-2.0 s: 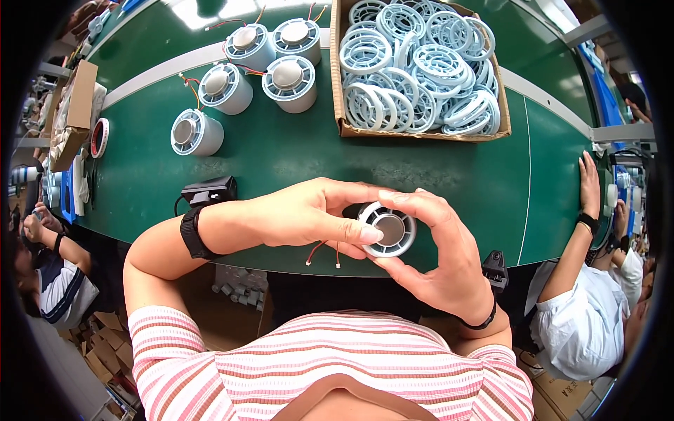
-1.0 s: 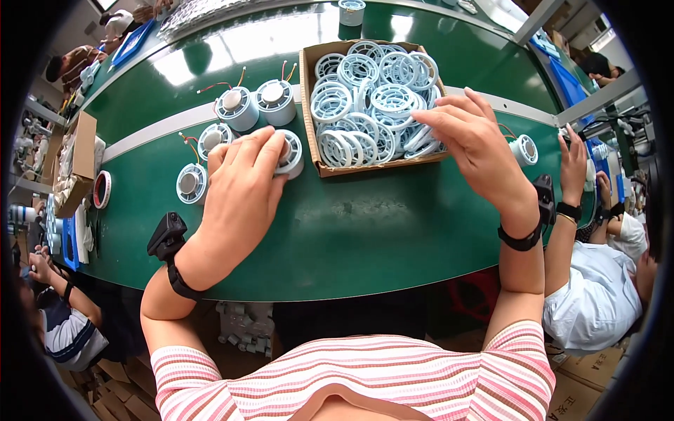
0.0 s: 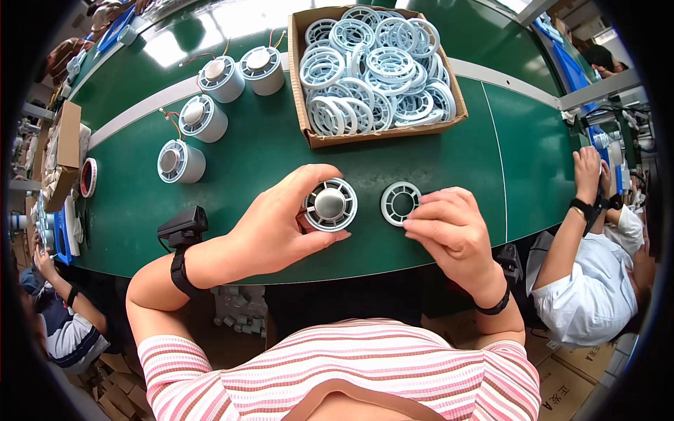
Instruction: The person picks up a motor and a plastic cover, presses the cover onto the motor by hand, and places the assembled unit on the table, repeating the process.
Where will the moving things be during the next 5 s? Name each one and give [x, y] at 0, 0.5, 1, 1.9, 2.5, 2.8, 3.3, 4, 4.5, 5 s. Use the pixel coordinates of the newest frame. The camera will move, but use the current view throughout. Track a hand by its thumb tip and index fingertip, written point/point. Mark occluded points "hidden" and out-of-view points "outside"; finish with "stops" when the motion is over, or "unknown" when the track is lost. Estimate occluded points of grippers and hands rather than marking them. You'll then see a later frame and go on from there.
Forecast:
light blue cylindrical motor with wires: [330, 204] [332, 203] [352, 213] [360, 224] [359, 227] [368, 219] [539, 147] hidden hidden hidden
light blue cylindrical motor with wires: [180, 162] [180, 162] [180, 162] [180, 162] [180, 162] [180, 162] [198, 172] [335, 211] [345, 211] [354, 216]
round spoked plastic cover: [401, 203] [406, 203] [408, 202] [359, 224] [360, 227] [369, 220] [547, 144] hidden hidden hidden
round spoked plastic cover: hidden hidden hidden hidden hidden hidden [444, 100] [424, 220] [404, 203] [362, 224]
left hand: [332, 236]/[339, 178] [330, 236]/[344, 177] [342, 243]/[358, 184] [352, 248]/[370, 197] [347, 232]/[363, 200] [338, 237]/[346, 192] [198, 194]/[190, 151] [332, 233]/[338, 181] [344, 244]/[356, 179] [351, 246]/[373, 189]
right hand: [414, 234]/[410, 219] [404, 225]/[404, 184] [399, 228]/[408, 174] [365, 251]/[356, 194] [363, 251]/[353, 196] [370, 238]/[353, 202] [453, 129]/[446, 109] [404, 204]/[391, 188] [399, 229]/[406, 187] [374, 251]/[388, 175]

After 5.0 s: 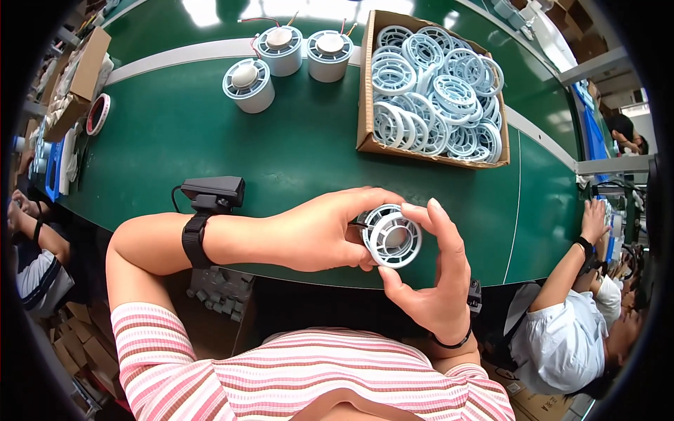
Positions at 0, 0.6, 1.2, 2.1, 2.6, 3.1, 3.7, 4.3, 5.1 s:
light blue cylindrical motor with wires: [385, 228] [388, 233] [389, 237] [404, 242] [583, 227] [583, 227] hidden hidden hidden
light blue cylindrical motor with wires: [249, 85] [249, 85] [249, 85] [249, 85] [249, 85] [249, 85] [249, 85] [260, 88] [341, 208]
round spoked plastic cover: [396, 239] [391, 234] [392, 239] [405, 245] [588, 226] hidden hidden hidden hidden
round spoked plastic cover: hidden hidden hidden hidden hidden hidden hidden [468, 108] [412, 219]
left hand: [371, 257]/[404, 206] [375, 260]/[407, 214] [379, 264]/[406, 218] [382, 251]/[402, 214] [359, 210]/[377, 181] [366, 218]/[386, 185] [367, 243]/[382, 239] [255, 105]/[249, 72] [312, 227]/[363, 183]
right hand: [393, 266]/[434, 198] [390, 265]/[405, 199] [392, 267]/[407, 211] [381, 259]/[391, 213] [477, 405]/[489, 412] [477, 315]/[476, 304] [488, 199]/[490, 182] [469, 117]/[463, 104] [409, 236]/[413, 215]

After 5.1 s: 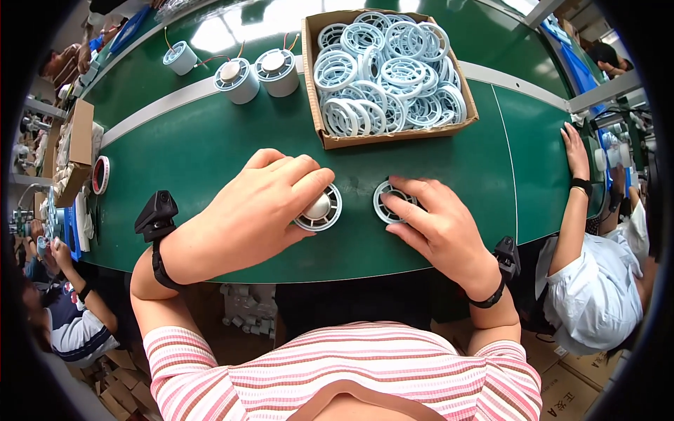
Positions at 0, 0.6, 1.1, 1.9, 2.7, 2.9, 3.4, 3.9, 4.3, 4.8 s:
light blue cylindrical motor with wires: [318, 206] [351, 210] [366, 214] [365, 217] [382, 216] [479, 171] hidden hidden hidden hidden
light blue cylindrical motor with wires: [236, 80] [236, 80] [236, 80] [236, 80] [236, 80] [237, 69] [326, 207] [344, 236] [349, 223] [357, 226]
round spoked plastic cover: [395, 201] [407, 212] [363, 214] [366, 217] [384, 217] [489, 169] hidden hidden hidden hidden
round spoked plastic cover: hidden hidden hidden hidden hidden hidden [409, 71] [410, 201] [408, 202] [385, 226]
left hand: [301, 230]/[333, 179] [349, 246]/[365, 184] [363, 244]/[380, 185] [361, 244]/[377, 190] [347, 214]/[354, 181] [280, 105]/[269, 88] [323, 222]/[330, 175] [344, 264]/[360, 213] [344, 257]/[364, 202] [355, 253]/[375, 197]
right hand: [398, 218]/[394, 197] [412, 230]/[409, 200] [366, 241]/[370, 174] [371, 242]/[375, 188] [384, 233]/[374, 191] [476, 186]/[486, 149] [414, 85]/[404, 64] [407, 214]/[401, 188] [408, 230]/[404, 192] [379, 253]/[386, 196]

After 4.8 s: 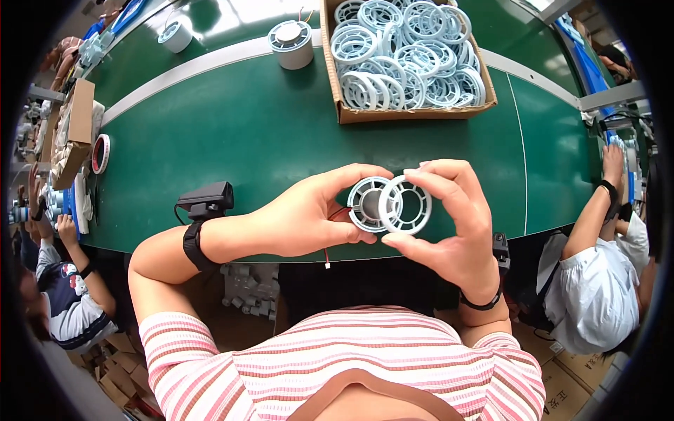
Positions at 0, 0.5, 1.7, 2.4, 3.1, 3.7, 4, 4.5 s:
light blue cylindrical motor with wires: [372, 204] [375, 204] [517, 156] [545, 147] [545, 147] hidden hidden hidden
light blue cylindrical motor with wires: [292, 44] [292, 44] [292, 44] [354, 193] [382, 196] [380, 202] [384, 198] [374, 201]
round spoked plastic cover: [404, 205] [375, 203] [527, 155] [554, 145] hidden hidden hidden hidden
round spoked plastic cover: hidden hidden hidden [437, 153] [383, 196] [382, 203] [385, 201] [372, 204]
left hand: [368, 233]/[389, 176] [367, 231]/[390, 177] [295, 73]/[301, 45] [337, 218]/[351, 166] [370, 223]/[392, 167] [370, 229]/[394, 176] [370, 207]/[391, 176] [361, 212]/[380, 180]
right hand: [393, 233]/[405, 174] [365, 239]/[378, 177] [494, 159]/[504, 130] [450, 178]/[453, 158] [378, 231]/[394, 152] [382, 234]/[392, 170] [379, 234]/[393, 170] [366, 229]/[369, 177]

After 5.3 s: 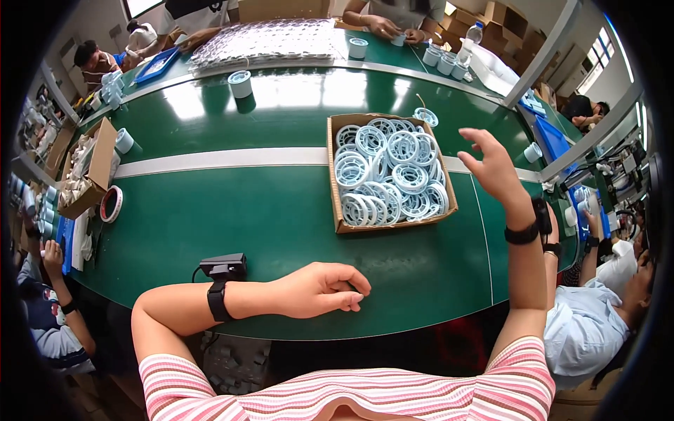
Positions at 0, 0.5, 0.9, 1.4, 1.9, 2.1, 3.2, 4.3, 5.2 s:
light blue cylindrical motor housing: [424, 118] [410, 83] [375, 51] [375, 51] [375, 51] [375, 51] [375, 51] [375, 51] hidden
light blue cylindrical motor with wires: hidden hidden hidden [452, 71] [424, 62] [418, 62] [325, 179] [251, 244] [276, 270]
light blue cylindrical motor with wires: hidden hidden hidden hidden hidden hidden hidden [279, 222] [304, 240]
left hand: [357, 299]/[367, 292] [356, 310]/[365, 308] [344, 300]/[358, 307] [342, 309]/[355, 316] [338, 309]/[355, 314] [340, 309]/[356, 314] [343, 307]/[352, 299] [328, 340]/[353, 323] [320, 362]/[335, 347]
right hand: [462, 158]/[463, 132] [411, 94]/[411, 75] [388, 62]/[396, 42] [443, 75]/[460, 67] [414, 65]/[427, 52] [407, 66]/[420, 54] [323, 217]/[315, 151] [253, 263]/[237, 221] [328, 295]/[314, 287]

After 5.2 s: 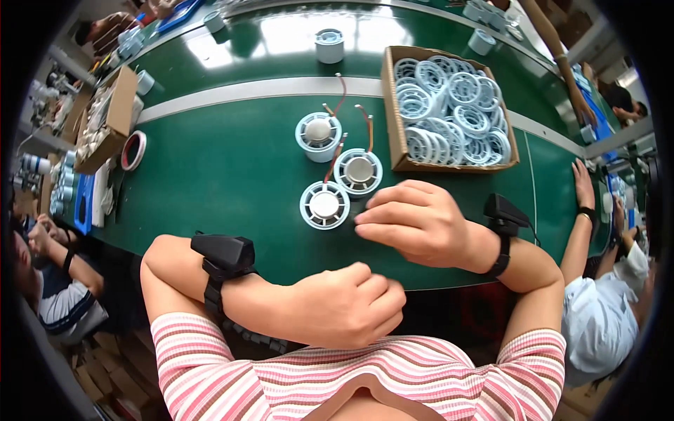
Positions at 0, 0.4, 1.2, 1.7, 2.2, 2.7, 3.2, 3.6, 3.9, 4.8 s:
light blue cylindrical motor with wires: [324, 205] [340, 215] [396, 260] [391, 256] [389, 258] [393, 239] [393, 249] [392, 267] [408, 260] [421, 240]
round spoked plastic cover: hidden hidden hidden hidden hidden hidden hidden hidden [481, 126] [457, 220]
left hand: [363, 314]/[381, 298] [329, 253]/[320, 212] [387, 279]/[410, 231] [382, 268]/[409, 227] [385, 271]/[411, 234] [384, 258]/[410, 211] [383, 271]/[414, 220] [373, 291]/[412, 238] [398, 276]/[428, 233] [402, 263]/[428, 207]
right hand: [381, 237]/[368, 226] [388, 231]/[383, 216] [421, 259]/[412, 245] [418, 250]/[413, 238] [415, 256]/[414, 246] [463, 196]/[471, 196] [425, 256]/[422, 243] [434, 241]/[434, 232] [482, 128]/[481, 119] [453, 238]/[467, 203]

